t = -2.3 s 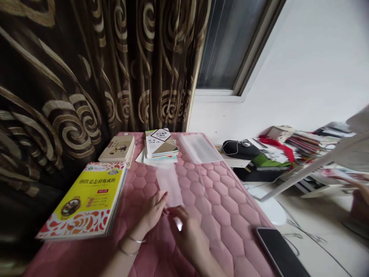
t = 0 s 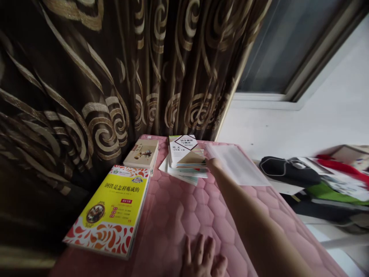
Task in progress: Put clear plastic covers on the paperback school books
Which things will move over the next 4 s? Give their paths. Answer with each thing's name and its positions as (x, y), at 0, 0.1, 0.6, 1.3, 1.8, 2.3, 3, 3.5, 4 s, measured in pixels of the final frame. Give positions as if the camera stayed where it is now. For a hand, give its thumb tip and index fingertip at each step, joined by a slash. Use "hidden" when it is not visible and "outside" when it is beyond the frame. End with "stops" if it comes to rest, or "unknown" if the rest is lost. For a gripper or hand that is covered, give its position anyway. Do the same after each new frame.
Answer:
white and tan Chinese language workbook: (187, 150) (187, 150) (187, 150) (186, 149) (202, 212) (205, 222) (205, 218) (206, 218) (209, 224)
left hand: (219, 261)/(223, 255) (220, 259)/(222, 255) (221, 259)/(223, 255) (221, 258)/(222, 255) outside/(222, 262) outside (217, 251)/(214, 267) (219, 256)/(224, 269) (212, 272)/(215, 255)
right hand: (204, 157)/(205, 162) (203, 158)/(205, 162) (207, 156)/(208, 158) (198, 160)/(195, 161) (232, 260)/(212, 254) (271, 266)/(264, 258) (241, 240)/(230, 232) (239, 240)/(229, 230) unknown

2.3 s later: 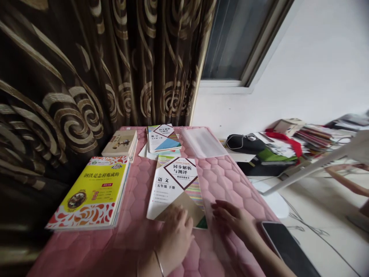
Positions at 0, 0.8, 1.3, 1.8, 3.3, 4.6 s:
white and tan Chinese language workbook: (177, 189) (175, 185) (176, 185) (179, 189) (214, 203) (212, 204)
left hand: (191, 233)/(191, 222) (183, 204)/(181, 216) (184, 208)/(188, 215) (181, 220)/(183, 209) (191, 231)/(186, 202) (191, 231)/(186, 202)
right hand: (218, 205)/(216, 203) (199, 193)/(194, 191) (197, 193)/(194, 190) unknown

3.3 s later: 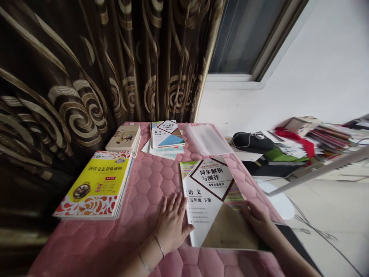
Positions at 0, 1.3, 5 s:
clear plastic book cover: (173, 204) (173, 204) (180, 189)
white and tan Chinese language workbook: (216, 200) (214, 202) (186, 225)
left hand: (191, 226)/(188, 198) (191, 226)/(187, 198) (169, 210)/(172, 196)
right hand: (239, 206)/(235, 204) (237, 207)/(236, 200) (220, 224)/(214, 217)

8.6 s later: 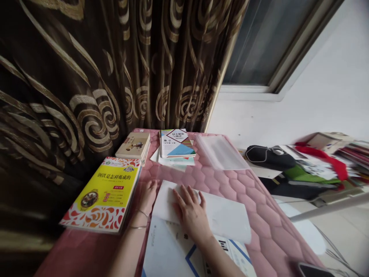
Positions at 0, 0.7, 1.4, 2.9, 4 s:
white and tan Chinese language workbook: (199, 239) (195, 238) (195, 232) (195, 228) (193, 225)
left hand: (156, 180)/(158, 182) (159, 189)/(160, 182) (162, 187)/(162, 181) (158, 187)/(157, 192) (156, 185)/(156, 192)
right hand: (178, 202)/(173, 191) (169, 209)/(167, 198) (171, 206)/(168, 195) (178, 206)/(176, 200) (216, 191)/(218, 189)

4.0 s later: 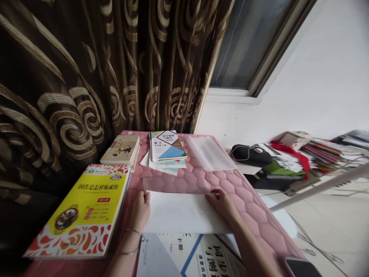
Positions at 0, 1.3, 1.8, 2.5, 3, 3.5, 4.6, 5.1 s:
clear plastic book cover: (182, 191) (186, 183) (184, 179) (187, 183) (183, 195) stops
left hand: (147, 193)/(148, 200) (152, 191)/(151, 192) (151, 191)/(149, 189) (152, 193)/(150, 187) (149, 198)/(149, 199) (148, 199)/(149, 199) stops
right hand: (208, 194)/(210, 192) (222, 193)/(226, 196) (226, 193)/(227, 199) (229, 195)/(233, 203) (216, 202)/(219, 204) (219, 203)/(223, 207) (216, 204)/(215, 207) (216, 203)/(213, 206)

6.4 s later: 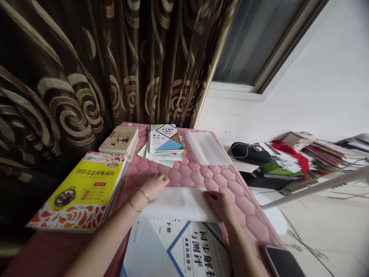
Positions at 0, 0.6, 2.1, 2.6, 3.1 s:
clear plastic book cover: (178, 188) (175, 187) (173, 183) (174, 174) (178, 178)
white and tan Chinese language workbook: (179, 226) (179, 225) (176, 222) (178, 218) (179, 219)
left hand: (158, 186)/(168, 184) (184, 183)/(185, 184) (140, 184)/(137, 179) (142, 181)/(138, 174) (145, 184)/(143, 181)
right hand: (205, 194)/(203, 194) (207, 193)/(203, 196) (207, 190)/(207, 191) (209, 187)/(206, 189) (214, 185)/(216, 191)

